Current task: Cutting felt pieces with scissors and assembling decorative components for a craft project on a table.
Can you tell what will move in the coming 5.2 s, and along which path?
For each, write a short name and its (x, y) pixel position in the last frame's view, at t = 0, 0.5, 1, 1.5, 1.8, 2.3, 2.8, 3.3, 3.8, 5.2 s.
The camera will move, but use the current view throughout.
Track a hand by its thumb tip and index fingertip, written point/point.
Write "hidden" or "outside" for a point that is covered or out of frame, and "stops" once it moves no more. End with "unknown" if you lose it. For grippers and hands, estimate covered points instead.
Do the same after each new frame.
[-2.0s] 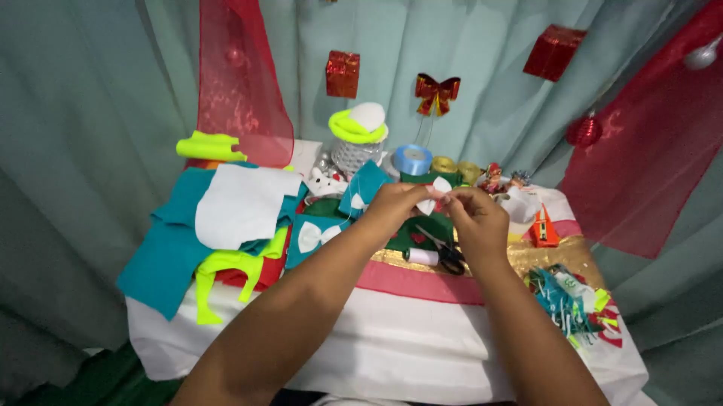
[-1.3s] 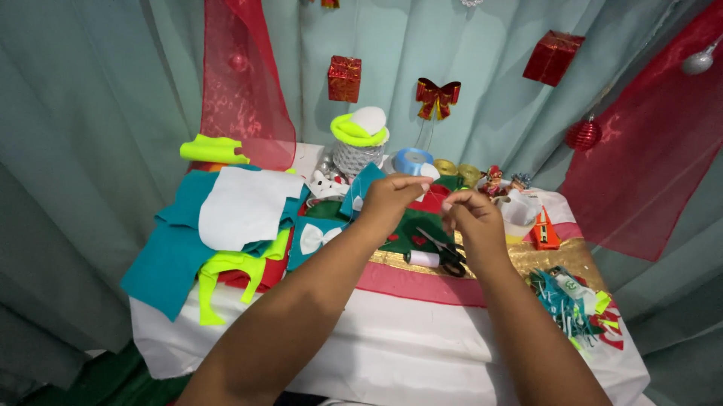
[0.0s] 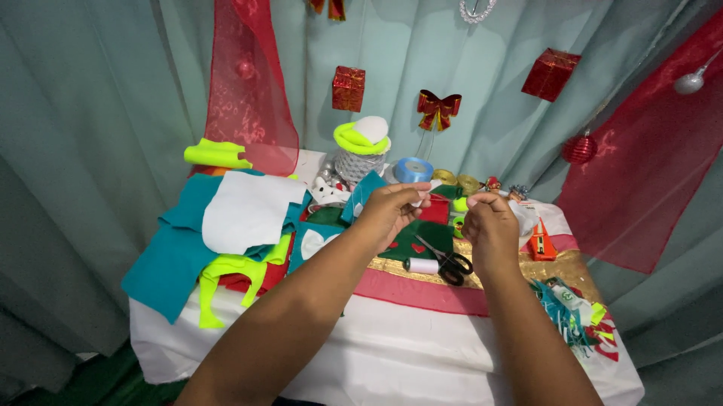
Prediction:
small white felt bow: (419, 198) (424, 191) (429, 196) (434, 203) (436, 215) (436, 218) (436, 202) (433, 197) (435, 197) (438, 193)
left hand: (423, 196)/(428, 185) (423, 195)/(428, 183) (428, 199)/(433, 188) (430, 206)/(437, 196) (440, 215)/(447, 205) (442, 213)/(446, 207) (434, 203)/(438, 197) (430, 194)/(434, 192) (428, 194)/(429, 191) (412, 178)/(412, 177)
right hand: (470, 201)/(472, 199) (465, 204)/(466, 205) (455, 209)/(458, 208) (455, 205)/(456, 198) (447, 206)/(446, 201) (447, 203)/(439, 198) (459, 199)/(453, 192) (453, 209)/(452, 203) (461, 208)/(457, 208) (471, 205)/(465, 203)

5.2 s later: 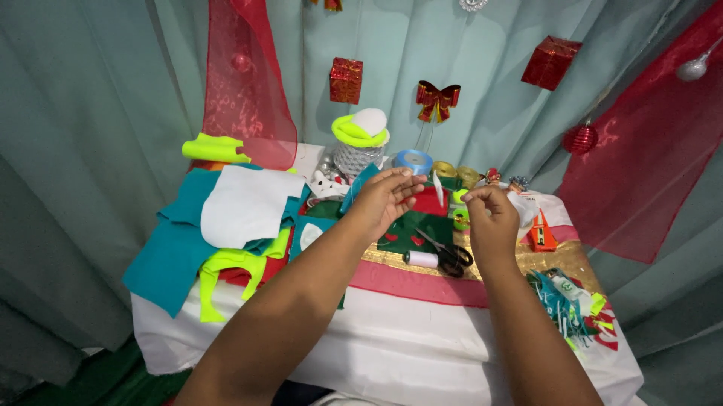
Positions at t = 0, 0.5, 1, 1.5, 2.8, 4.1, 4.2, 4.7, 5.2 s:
small white felt bow: (437, 187) (439, 189) (441, 190) (432, 192) (417, 218) (431, 240) (444, 242) (429, 240) (434, 220)
left hand: (411, 172)/(411, 171) (409, 172)/(411, 171) (407, 173)/(409, 172) (403, 171)/(407, 172) (424, 196)/(427, 190) (438, 227)/(441, 225) (439, 230)/(443, 230) (440, 226)/(442, 224) (436, 201)/(440, 199)
right hand: (471, 199)/(465, 198) (471, 200)/(466, 197) (472, 203)/(467, 199) (462, 209)/(456, 209) (448, 208)/(443, 204) (451, 202)/(452, 200) (452, 202)/(453, 200) (449, 200)/(449, 199) (448, 209)/(446, 201)

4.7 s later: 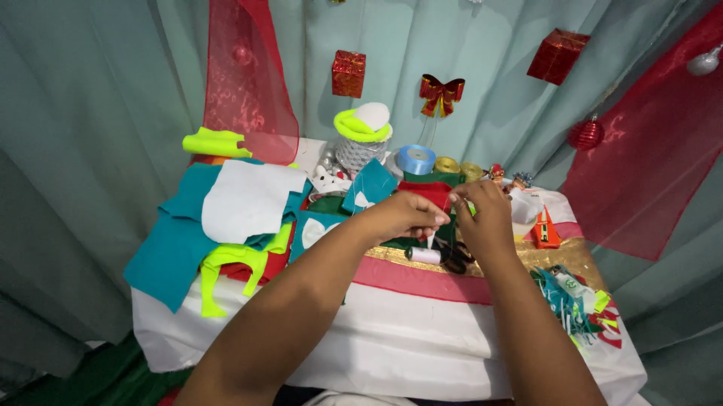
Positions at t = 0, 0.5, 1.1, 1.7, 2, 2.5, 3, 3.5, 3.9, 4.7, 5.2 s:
small white felt bow: (430, 236) (436, 215) (431, 206) (438, 217) (436, 218) (439, 218) (428, 218) (430, 219) (441, 215) (423, 216) (429, 213)
left hand: (442, 221)/(445, 219) (439, 196)/(442, 194) (432, 193)/(437, 188) (441, 202)/(447, 192) (438, 199)/(445, 188) (431, 194)/(435, 184) (437, 198)/(446, 185) (439, 195)/(444, 184) (436, 195)/(441, 183) (426, 185)/(437, 176) (433, 191)/(441, 181)
right hand: (451, 195)/(452, 194) (450, 204)/(449, 196) (439, 210)/(440, 206) (455, 208)/(443, 200) (439, 210)/(435, 201) (447, 207)/(444, 206) (448, 202)/(446, 190) (431, 215)/(430, 205) (446, 212)/(444, 209) (430, 218)/(427, 212) (439, 203)/(440, 197)

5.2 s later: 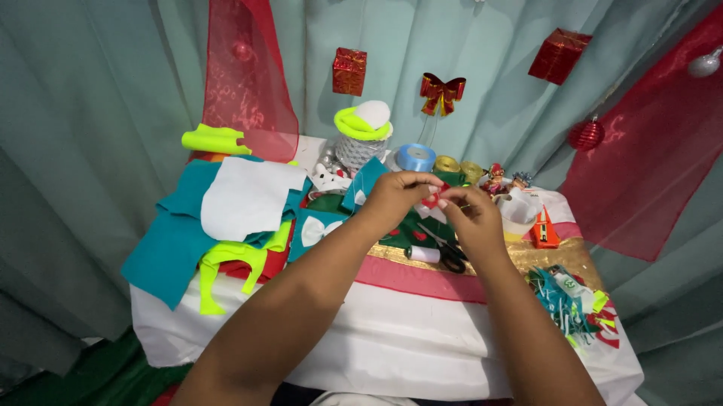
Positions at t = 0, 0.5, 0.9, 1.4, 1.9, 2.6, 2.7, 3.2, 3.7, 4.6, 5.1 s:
small white felt bow: (429, 211) (429, 215) (432, 205) (430, 211) (433, 213) (456, 182) (454, 180) (446, 187) (450, 198) (454, 210) (458, 208)
left hand: (434, 189)/(442, 180) (438, 194)/(443, 184) (435, 187)/(439, 177) (429, 182)/(435, 177) (434, 187)/(440, 184) (442, 198)/(444, 194) (444, 200)/(445, 199) (438, 190)/(442, 194) (442, 202)/(445, 202) (434, 217)/(440, 217) (433, 223)/(431, 228)
right hand: (439, 201)/(441, 195) (453, 194)/(450, 193) (462, 191)/(465, 188) (460, 197)/(458, 195) (459, 201)/(459, 203) (477, 195)/(479, 197) (474, 195)/(475, 197) (467, 197)/(467, 200) (488, 183)/(488, 183) (493, 182)/(496, 182) (497, 182)/(500, 183)

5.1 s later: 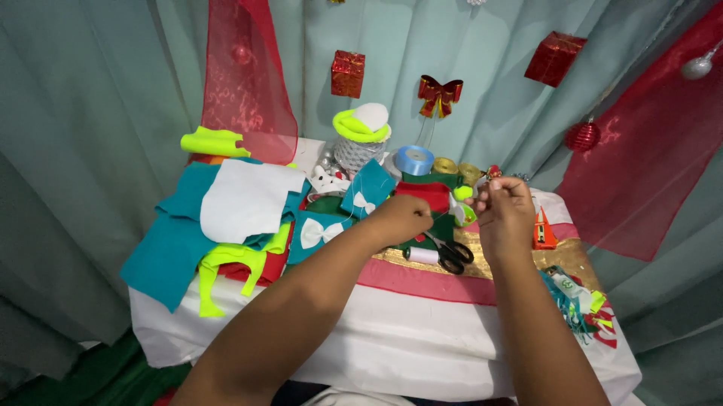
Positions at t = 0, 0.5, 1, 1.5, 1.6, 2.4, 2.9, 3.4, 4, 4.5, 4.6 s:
small white felt bow: (456, 209) (443, 210) (433, 234) (440, 208) (440, 201) (440, 198) (441, 200) (438, 200) (445, 202) (443, 199) (453, 189)
left hand: (432, 223)/(430, 228) (428, 203)/(435, 202) (441, 200)/(441, 210) (437, 192)/(441, 199) (436, 186)/(441, 193) (437, 202)/(442, 189) (437, 205)/(443, 194) (436, 204)/(441, 193) (435, 201)/(446, 190) (413, 191)/(421, 195) (410, 203)/(416, 186)
right hand: (495, 182)/(498, 183) (460, 197)/(465, 196) (446, 211)/(445, 209) (469, 189)/(479, 176) (464, 191)/(471, 178) (447, 202)/(451, 183) (448, 205)/(449, 188) (445, 204)/(444, 196) (459, 201)/(462, 183) (456, 203)/(465, 184) (465, 200)/(473, 180)

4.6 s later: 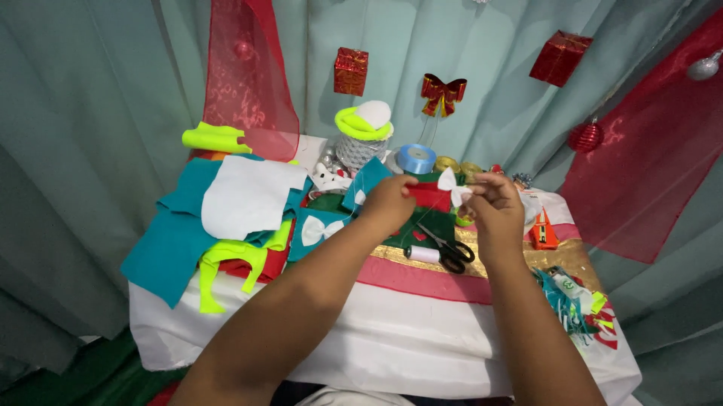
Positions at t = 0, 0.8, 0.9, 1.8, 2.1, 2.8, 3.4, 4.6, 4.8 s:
small white felt bow: (454, 187) (427, 180) (425, 179) (412, 172) (411, 174) (425, 196) (424, 199) (431, 194) (440, 207)
black-handled scissors: (446, 248) (446, 248) (446, 248) (463, 229) (456, 206) (445, 241) stops
left hand: (411, 200)/(417, 184) (427, 184)/(428, 185) (422, 180)/(424, 182) (409, 171)/(410, 169) (408, 172)/(410, 168) (427, 190)/(433, 186) (423, 192)/(430, 188) (425, 182)/(427, 182) (436, 191)/(438, 188)
right hand: (467, 198)/(475, 178) (449, 209)/(451, 194) (454, 222)/(451, 207) (461, 237)/(459, 226) (462, 216)/(453, 192) (421, 218)/(426, 197) (430, 213)/(430, 210) (446, 203)/(444, 204) (450, 201)/(450, 202)

